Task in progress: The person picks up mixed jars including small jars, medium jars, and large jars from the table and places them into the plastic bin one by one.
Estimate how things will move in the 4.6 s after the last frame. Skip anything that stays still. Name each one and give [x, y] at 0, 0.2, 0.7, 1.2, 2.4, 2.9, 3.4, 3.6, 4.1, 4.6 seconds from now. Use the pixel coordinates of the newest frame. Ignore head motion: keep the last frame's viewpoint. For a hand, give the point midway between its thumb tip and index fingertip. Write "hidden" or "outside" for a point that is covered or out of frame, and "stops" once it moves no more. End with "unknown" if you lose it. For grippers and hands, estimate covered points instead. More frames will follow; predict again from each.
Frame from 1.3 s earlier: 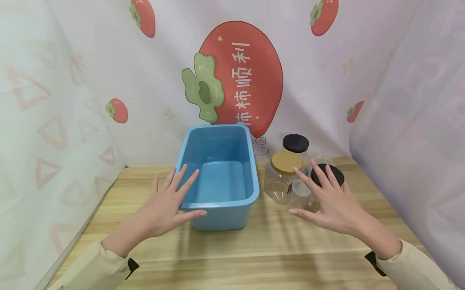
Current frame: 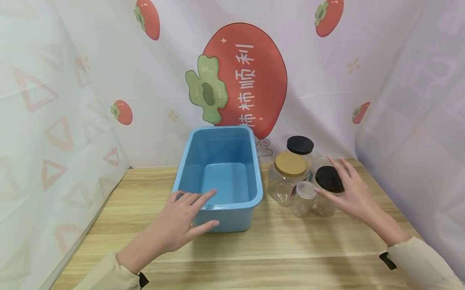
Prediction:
clear jar with black lid: [327, 192] [327, 192] [327, 191] [328, 191] [332, 189] [336, 186] [340, 180] [340, 177] [338, 166] [334, 160]
right hand: [324, 174] [327, 172] [330, 171] [331, 174] [335, 172] [342, 167] [344, 159] [343, 156] [343, 144] [337, 138]

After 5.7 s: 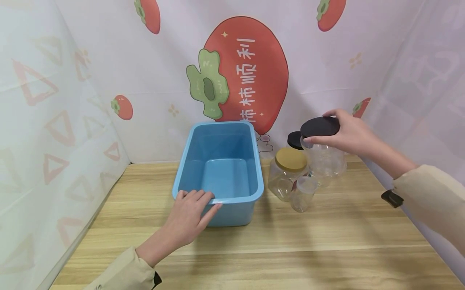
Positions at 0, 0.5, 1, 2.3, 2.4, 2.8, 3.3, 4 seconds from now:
clear jar with black lid: [324, 147] [321, 143] [313, 139] [278, 134] [276, 135] [267, 135] [255, 136] [245, 139]
right hand: [318, 127] [314, 123] [305, 117] [268, 112] [266, 112] [259, 115] [246, 116] [234, 120]

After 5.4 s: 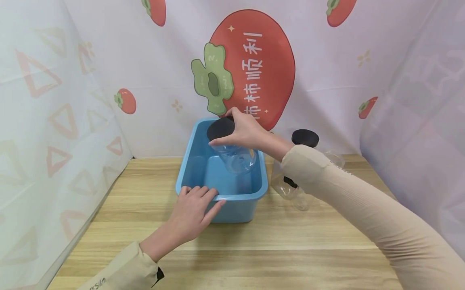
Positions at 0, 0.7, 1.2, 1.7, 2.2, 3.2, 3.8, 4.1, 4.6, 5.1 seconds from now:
clear jar with black lid: [232, 147] [228, 154] [230, 155] [239, 178] stops
right hand: [218, 130] [216, 137] [217, 137] [223, 128] [246, 122] [289, 129] [303, 141] [308, 148] [316, 161] [317, 171]

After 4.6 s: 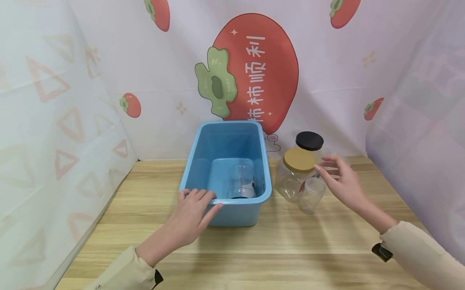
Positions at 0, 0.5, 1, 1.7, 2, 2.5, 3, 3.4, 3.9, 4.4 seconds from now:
right hand: [321, 163] [321, 174] [318, 181] [314, 186] [313, 187] [316, 188] [317, 186] [315, 185] [313, 181] [310, 175]

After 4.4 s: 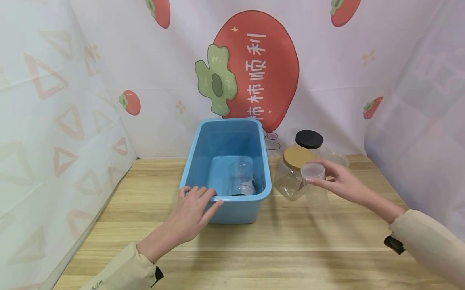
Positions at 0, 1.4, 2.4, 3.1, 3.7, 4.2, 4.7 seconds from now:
small clear jar with translucent lid: [315, 185] [298, 159] [281, 148] [271, 147] [258, 148] [251, 149] [244, 152]
right hand: [310, 173] [289, 147] [271, 137] [261, 135] [248, 136] [240, 138] [233, 140]

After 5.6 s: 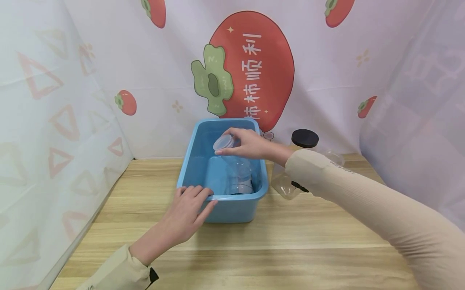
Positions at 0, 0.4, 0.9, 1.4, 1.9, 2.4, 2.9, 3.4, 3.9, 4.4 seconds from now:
small clear jar with translucent lid: [232, 157] [230, 156] [212, 169] stops
right hand: [221, 145] [217, 143] [229, 137] [257, 133] [277, 132] [294, 133] [312, 134] [321, 137] [328, 140] [330, 147]

